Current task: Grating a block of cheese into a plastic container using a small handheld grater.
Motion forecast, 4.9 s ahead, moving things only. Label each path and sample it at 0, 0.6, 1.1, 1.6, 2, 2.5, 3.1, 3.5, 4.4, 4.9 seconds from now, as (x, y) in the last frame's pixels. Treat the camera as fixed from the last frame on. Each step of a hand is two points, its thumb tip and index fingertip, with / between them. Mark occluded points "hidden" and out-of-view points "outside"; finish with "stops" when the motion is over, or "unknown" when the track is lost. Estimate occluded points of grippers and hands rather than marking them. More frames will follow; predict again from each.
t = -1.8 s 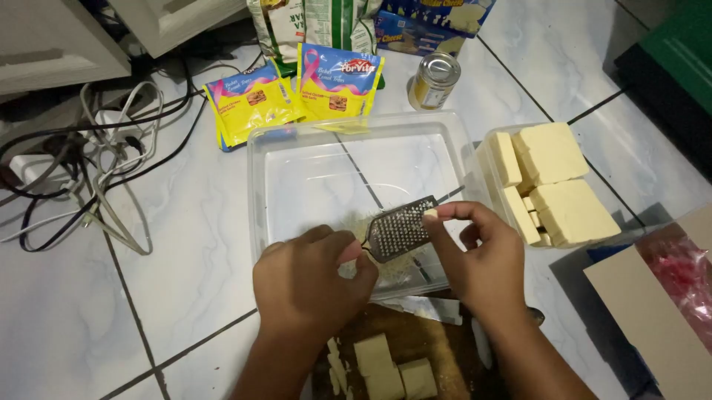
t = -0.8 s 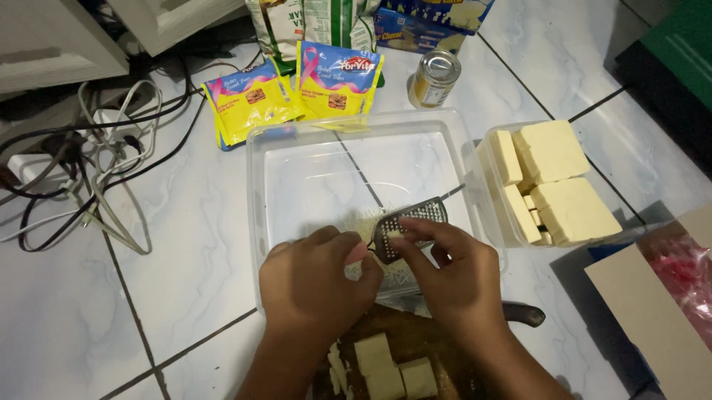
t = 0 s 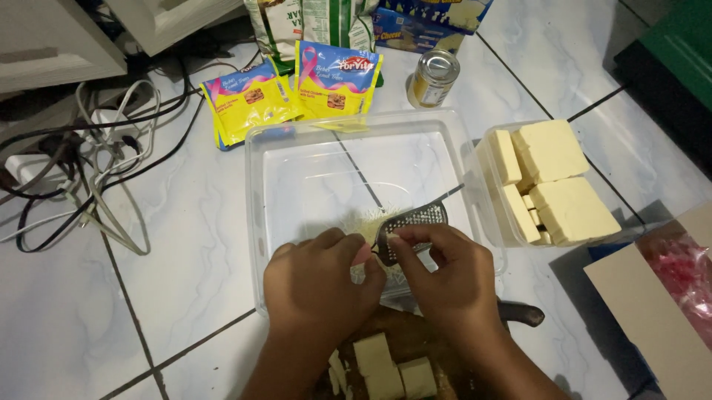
tiny cheese nub: (393, 236) (401, 230) (409, 225) (415, 222) (419, 221) (417, 220) (410, 222) (393, 234) (388, 240) (396, 236)
right hand: (396, 242)/(395, 235) (406, 235)/(404, 231) (411, 231)/(411, 228) (418, 227)/(417, 222) (420, 226)/(421, 222) (421, 224)/(422, 220) (414, 229)/(415, 223) (399, 238)/(401, 236) (394, 245)/(392, 241) (399, 241)/(399, 235)

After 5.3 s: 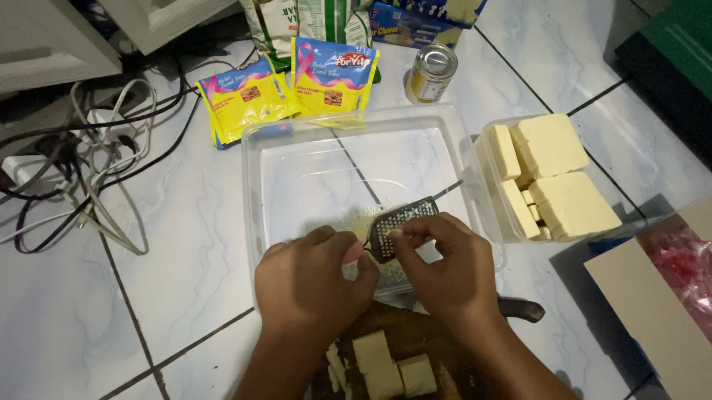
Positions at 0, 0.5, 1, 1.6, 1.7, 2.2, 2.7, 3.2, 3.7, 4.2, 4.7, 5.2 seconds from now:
tiny cheese nub: (396, 232) (388, 236) (398, 233) (403, 230) (404, 229) (408, 225) (414, 222) (417, 215) (389, 234) (391, 230) (401, 224) (405, 223)
right hand: (400, 236)/(399, 235) (393, 241)/(393, 236) (400, 238)/(402, 239) (402, 233)/(407, 237) (404, 232)/(408, 238) (407, 229)/(413, 233) (409, 227)/(415, 231) (418, 220)/(417, 217) (394, 240)/(391, 233) (394, 237)/(391, 232) (405, 231)/(404, 225) (409, 228)/(408, 221)

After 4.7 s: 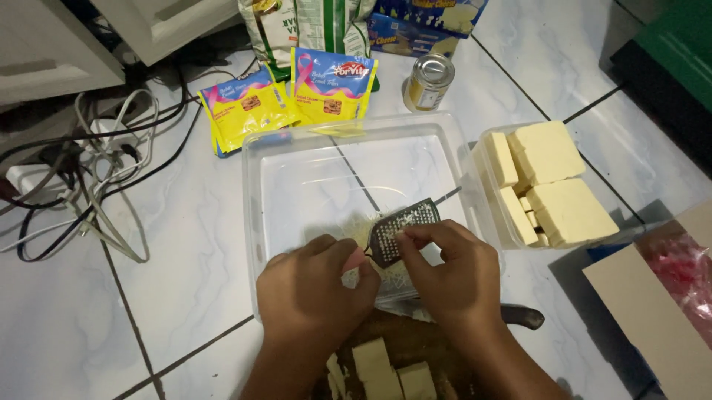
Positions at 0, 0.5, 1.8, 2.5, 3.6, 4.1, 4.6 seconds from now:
tiny cheese nub: (399, 231) (403, 230) (412, 224) (418, 223) hidden hidden hidden
right hand: (403, 238)/(402, 232) (407, 235)/(406, 228) (418, 230)/(417, 227) (421, 228)/(418, 227) (429, 227)/(426, 230) (431, 223)/(427, 227) (432, 222)/(429, 221)

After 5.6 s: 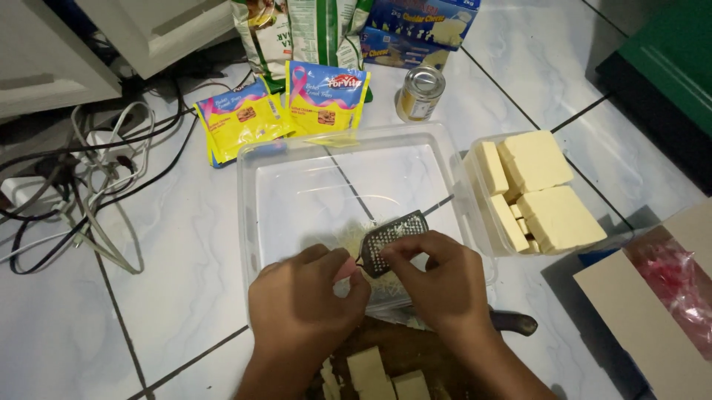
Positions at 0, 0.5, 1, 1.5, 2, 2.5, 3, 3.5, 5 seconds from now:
small metal grater with pink handle: (389, 244) (390, 245) (389, 246) (388, 247) (388, 247) (387, 247) (386, 245) (386, 245) (373, 239)
left hand: (352, 276)/(347, 277) (352, 276)/(345, 280) (351, 276)/(345, 279) (351, 276)/(347, 278) (350, 277)/(345, 281) (350, 276)/(344, 278) (344, 275)/(338, 284) (346, 275)/(341, 275) (334, 270)/(332, 259)
right hand: (388, 251)/(385, 250) (394, 246)/(392, 247) (395, 246)/(396, 243) (400, 244)/(402, 244) (403, 242)/(406, 245) (411, 238)/(410, 243) (417, 234)/(421, 240) (406, 228)/(428, 252) (426, 225)/(432, 231)

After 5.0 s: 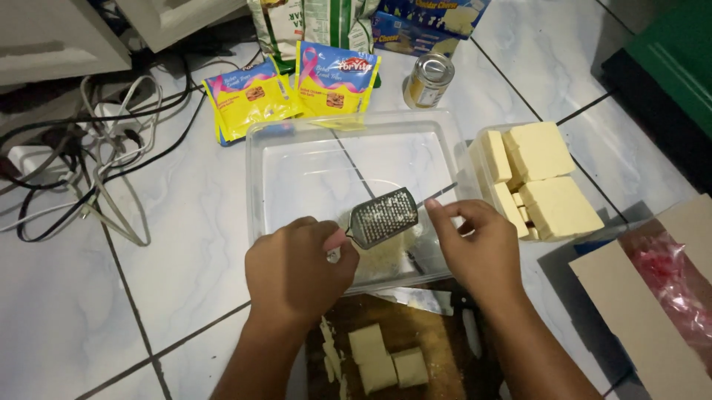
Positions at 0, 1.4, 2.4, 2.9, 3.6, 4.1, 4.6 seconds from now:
pale yellow cheese cube: (411, 368) (409, 364) (482, 238) (458, 232) (425, 228) (426, 221) (420, 221)
left hand: (341, 247)/(338, 238) (344, 241)/(341, 247) (341, 240)/(343, 246) (345, 243)/(333, 272) (350, 242)/(345, 257) (353, 241)/(344, 255) (359, 241)/(348, 258)
right hand: (431, 208)/(437, 215) (407, 390)/(393, 342) (484, 247)/(489, 253) (460, 235)/(479, 248) (427, 240)/(430, 226) (421, 235)/(437, 203) (419, 237)/(431, 211)

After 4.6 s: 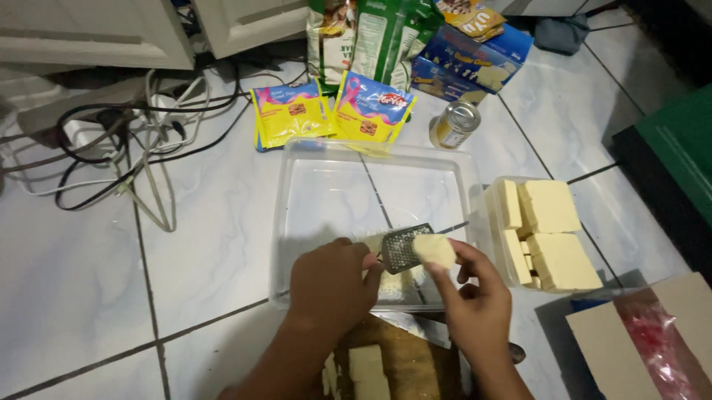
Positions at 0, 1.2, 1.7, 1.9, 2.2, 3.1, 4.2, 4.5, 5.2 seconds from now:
pale yellow cheese cube: (434, 251) (422, 258) (421, 260) (418, 260) (415, 261) (420, 259) (426, 257) (429, 259) (412, 261)
right hand: (432, 266)/(446, 243) (422, 270)/(427, 243) (424, 272)/(427, 248) (421, 273)/(424, 246) (418, 274)/(422, 247) (423, 268)/(424, 245) (428, 263)/(429, 245) (430, 265)/(433, 252) (410, 272)/(422, 255)

